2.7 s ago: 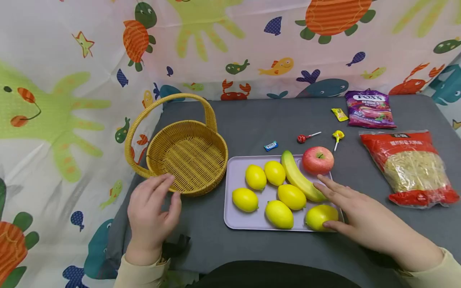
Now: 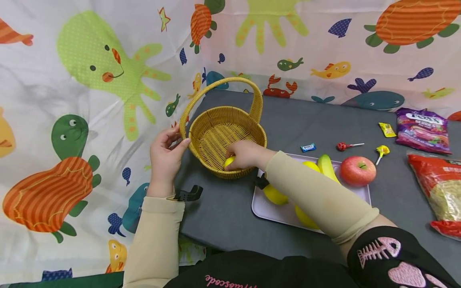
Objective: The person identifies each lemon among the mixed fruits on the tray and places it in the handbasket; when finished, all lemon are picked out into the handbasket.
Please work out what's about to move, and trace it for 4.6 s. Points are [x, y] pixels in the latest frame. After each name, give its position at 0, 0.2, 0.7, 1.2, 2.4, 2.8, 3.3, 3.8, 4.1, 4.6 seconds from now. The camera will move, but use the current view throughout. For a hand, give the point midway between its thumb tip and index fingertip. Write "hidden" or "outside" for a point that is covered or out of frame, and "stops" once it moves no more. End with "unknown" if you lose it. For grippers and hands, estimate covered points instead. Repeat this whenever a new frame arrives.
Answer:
yellow lemon: [231, 163] [232, 163] [241, 162] stops
yellow lemon: [306, 217] [306, 217] [306, 217] [306, 217] [307, 211] [295, 185] [258, 147] [246, 149] [244, 155] [244, 159]
right hand: [227, 163] [228, 162] [236, 151] [296, 181] [301, 211] [288, 184] [253, 148] [242, 150] [240, 157] [240, 155]

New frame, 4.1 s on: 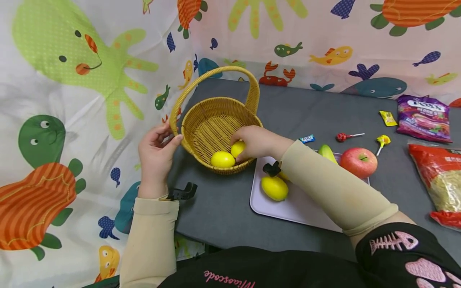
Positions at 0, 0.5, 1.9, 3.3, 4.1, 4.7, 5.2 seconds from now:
yellow lemon: [240, 150] [239, 153] [250, 147] stops
yellow lemon: [274, 188] [274, 188] [274, 197] [233, 151] [220, 158] stops
right hand: [235, 152] [235, 150] [271, 198] [228, 153] [217, 157] [223, 150] [281, 143]

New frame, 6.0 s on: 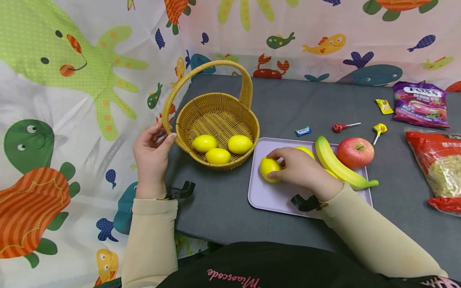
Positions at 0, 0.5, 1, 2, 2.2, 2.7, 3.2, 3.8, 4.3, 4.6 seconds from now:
yellow lemon: [271, 169] [267, 171] [257, 143] [232, 147] [231, 148] [232, 149] [237, 149] stops
right hand: [269, 167] [264, 167] [257, 140] [228, 150] [228, 151] [228, 150] [251, 141] [303, 145] [298, 154] [293, 159]

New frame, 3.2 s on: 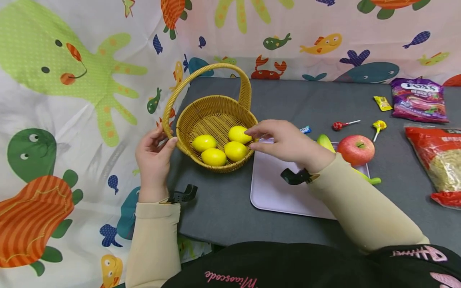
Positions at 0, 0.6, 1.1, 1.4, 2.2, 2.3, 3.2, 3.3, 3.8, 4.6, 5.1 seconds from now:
yellow lemon: [306, 152] [306, 152] [307, 157] [302, 160] [236, 132] [228, 129] [218, 140] stops
yellow lemon: [326, 178] [326, 178] [326, 178] [326, 178] hidden hidden hidden hidden hidden [329, 180] [316, 184]
right hand: [251, 142] [303, 144] [299, 153] [293, 159] [234, 129] [225, 127] [214, 139] [215, 138] [244, 127] [322, 167] [307, 183]

